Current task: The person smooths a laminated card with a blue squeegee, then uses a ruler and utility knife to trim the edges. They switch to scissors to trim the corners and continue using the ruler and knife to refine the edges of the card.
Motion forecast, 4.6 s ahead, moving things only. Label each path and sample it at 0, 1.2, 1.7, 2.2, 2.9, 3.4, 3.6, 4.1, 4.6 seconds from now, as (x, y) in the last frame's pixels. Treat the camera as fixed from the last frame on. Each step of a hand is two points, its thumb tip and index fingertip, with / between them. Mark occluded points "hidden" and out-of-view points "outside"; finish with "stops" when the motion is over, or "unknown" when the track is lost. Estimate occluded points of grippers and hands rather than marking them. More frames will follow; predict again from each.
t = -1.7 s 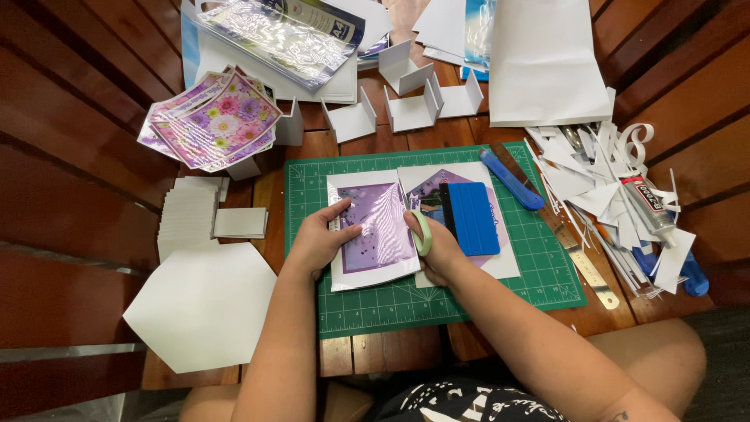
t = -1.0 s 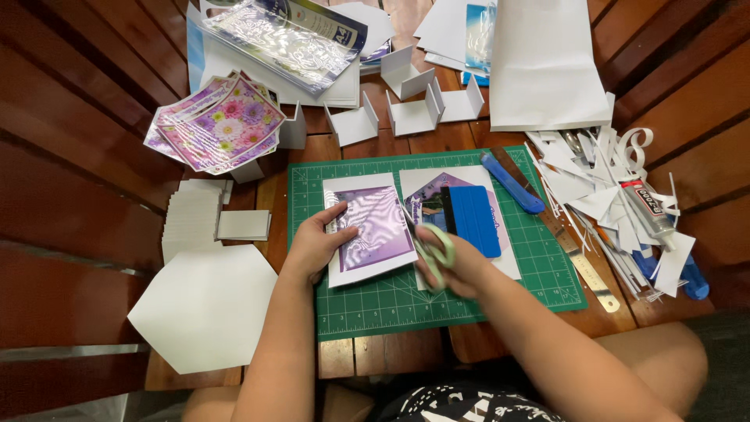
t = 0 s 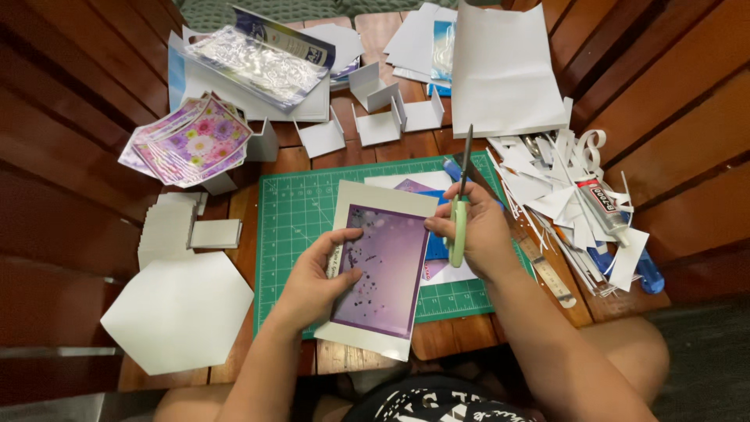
purple laminated card: (377, 270) (293, 252) (312, 244) (298, 251) (301, 254) (327, 228) stops
green-handled scissors: (461, 202) (521, 269) stops
steel ruler: (530, 249) (530, 249) (530, 249) (530, 249) (505, 200) (452, 157) (354, 226) (303, 291) (301, 291)
left hand: (361, 281)/(358, 233) (351, 236)/(340, 215) (346, 240)/(311, 197) (271, 281)/(236, 249) (258, 297)/(244, 292) (294, 273)/(283, 263) (288, 269)/(274, 264) (293, 268)/(273, 247) (301, 275)/(276, 253)
right hand: (426, 222)/(447, 196) (546, 266)/(546, 240) (555, 272)/(563, 252) (558, 257)/(554, 242) (528, 221)/(531, 217) (494, 208)/(494, 194) (409, 268)/(403, 244) (329, 308)/(318, 280) (333, 309)/(323, 285)

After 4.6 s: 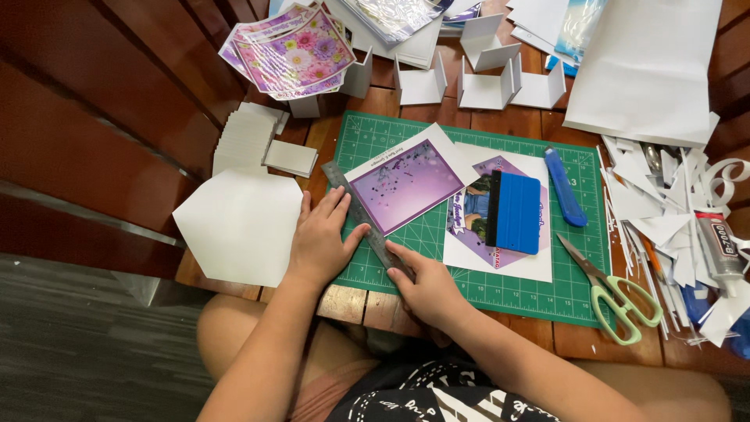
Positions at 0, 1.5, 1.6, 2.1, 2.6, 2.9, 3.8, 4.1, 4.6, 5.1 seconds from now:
steel ruler: (379, 244) (380, 251) (381, 251) (384, 261) (382, 258) (383, 255) (383, 255) (382, 254) (384, 257) (386, 261)
blue utility knife: (565, 188) (565, 188) (565, 188) (561, 180) (567, 186) (567, 186) (567, 186) (567, 186) (561, 178) (437, 170)
left hand: (370, 226)/(349, 196) (372, 228)/(347, 196) (373, 232)/(346, 195) (373, 241)/(343, 192) stops
right hand: (394, 270)/(388, 242) (391, 279)/(386, 245) (393, 284)/(387, 248) (547, 196)/(562, 176) (449, 293)/(451, 258) (422, 347)/(409, 317) (427, 345)/(411, 314) (425, 346)/(411, 311) (554, 195)/(567, 174) (448, 197)/(441, 157)

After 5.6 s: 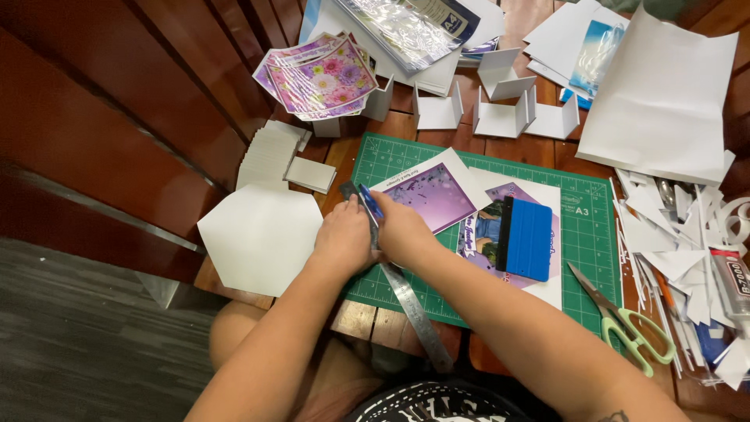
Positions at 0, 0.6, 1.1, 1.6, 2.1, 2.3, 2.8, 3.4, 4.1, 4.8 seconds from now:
steel ruler: (396, 279) (397, 283) (398, 283) (403, 293) (395, 275) (394, 274) (395, 277) (395, 262) (426, 257) (420, 255)
blue utility knife: (371, 206) (364, 205) (365, 207) (372, 221) (392, 250) (399, 260) (436, 274) (428, 305) (491, 261) (475, 279)
left hand: (382, 261)/(359, 207) (368, 243)/(358, 206) (364, 245)/(358, 207) (381, 252)/(359, 207) (386, 258)/(359, 206) (388, 260)/(358, 202) (390, 256)/(362, 203) (360, 238)/(348, 215) (369, 233)/(362, 216) (360, 230)/(344, 212)
right hand: (379, 219)/(369, 193) (377, 222)/(366, 198) (380, 226)/(368, 203) (388, 240)/(377, 218) (411, 275)/(395, 249) (417, 287)/(404, 258) (441, 301)/(434, 266) (440, 346)/(434, 302) (477, 309)/(472, 284) (457, 313)/(457, 292)

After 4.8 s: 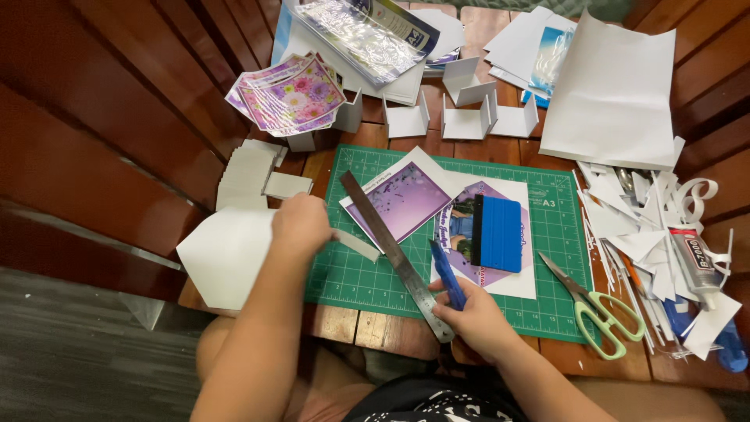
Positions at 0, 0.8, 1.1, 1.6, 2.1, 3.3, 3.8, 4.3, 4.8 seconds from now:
purple laminated card: (404, 198) (404, 198) (418, 208) (421, 210) (382, 190) (383, 197) (389, 191) stops
steel ruler: (397, 257) (403, 254) (403, 254) (402, 251) (389, 263) (443, 233) (380, 246) (379, 255) (378, 259)
blue utility knife: (446, 274) (658, 211) (689, 244) (435, 289) (434, 287) (498, 278) (425, 271) (427, 284) (427, 286)
narrow white offcut strip: (355, 244) (589, 220) (654, 242) hidden hidden hidden hidden hidden hidden
left hand: (337, 237)/(321, 221) (475, 229)/(472, 213) (434, 172)/(453, 162) (447, 171)/(457, 164) (362, 149)/(373, 150) (358, 232)/(338, 203) (357, 237)/(338, 215) stops
right hand: (434, 310)/(433, 289) (600, 229)/(617, 234) (651, 237)/(660, 224) (428, 325)/(445, 290) (433, 324)/(443, 289) (489, 306)/(481, 280) (426, 299)/(420, 273) (429, 309)/(422, 291) (432, 312)/(424, 296)

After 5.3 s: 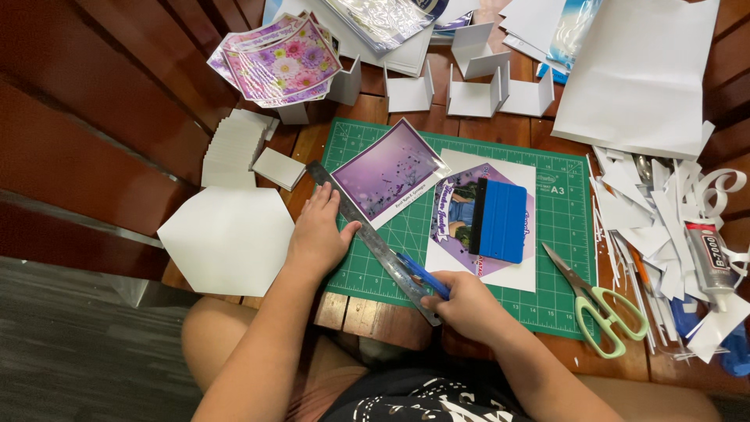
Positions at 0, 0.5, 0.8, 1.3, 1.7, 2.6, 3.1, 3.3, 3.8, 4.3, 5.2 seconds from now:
steel ruler: (374, 243) (374, 243) (374, 244) (376, 246) (375, 249) (385, 264) (381, 259) (368, 240) (375, 245) stops
blue utility knife: (423, 275) (425, 271) (425, 272) (412, 201) (344, 185) (341, 195) (348, 204) (358, 215) (382, 238) (394, 255) (437, 144)
left hand: (360, 226)/(336, 194) (363, 230)/(336, 194) (361, 231)/(336, 195) (361, 232)/(335, 197) (357, 226)/(335, 197) (343, 223)/(336, 193) (356, 227)/(335, 195) (359, 228)/(334, 195) stops
right hand: (425, 302)/(418, 286) (425, 302)/(420, 287) (421, 298)/(419, 284) (414, 226)/(407, 211) (358, 199)/(346, 177) (355, 200)/(339, 183) (364, 213)/(349, 195) (376, 227)/(359, 207) (402, 256)/(382, 234) (413, 271)/(395, 247) (434, 170)/(444, 160)

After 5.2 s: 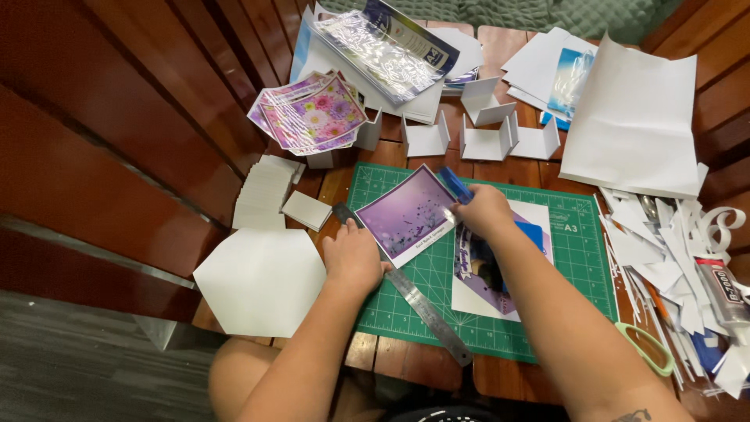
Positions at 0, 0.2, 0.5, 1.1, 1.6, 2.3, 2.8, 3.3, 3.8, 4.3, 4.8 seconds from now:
purple laminated card: (409, 216) (421, 208) (494, 180) (402, 242) (310, 207) (442, 252) stops
steel ruler: (402, 284) (404, 284) (404, 285) (424, 300) (404, 276) (555, 274) (572, 300) (583, 307) (567, 310) (678, 309) (748, 336)
blue utility knife: (455, 185) (478, 177) (568, 208) (476, 223) (421, 275) (574, 286) (592, 317) (600, 323) (581, 324) (697, 350) outside
wide white offcut strip: hidden hidden hidden hidden (387, 261) (387, 261) (393, 260) (390, 253) (386, 248) (567, 199) (655, 283)
left hand: (388, 268)/(361, 234) (388, 268)/(361, 233) (399, 270)/(378, 232) (380, 239)/(367, 207) (280, 213)/(277, 205) (394, 228)/(384, 213) (377, 242)/(342, 228) (383, 254)/(348, 219) (379, 251)/(344, 209) (533, 192)/(534, 170) (563, 246)/(549, 206)
right hand: (453, 209)/(461, 200) (464, 205)/(473, 199) (542, 207)/(551, 204) (454, 239)/(459, 230) (423, 312)/(427, 284) (541, 308)/(555, 311) (564, 338)/(578, 342) (572, 343)/(582, 347) (559, 345)/(565, 343) (646, 356)/(653, 354) (702, 387)/(704, 387)

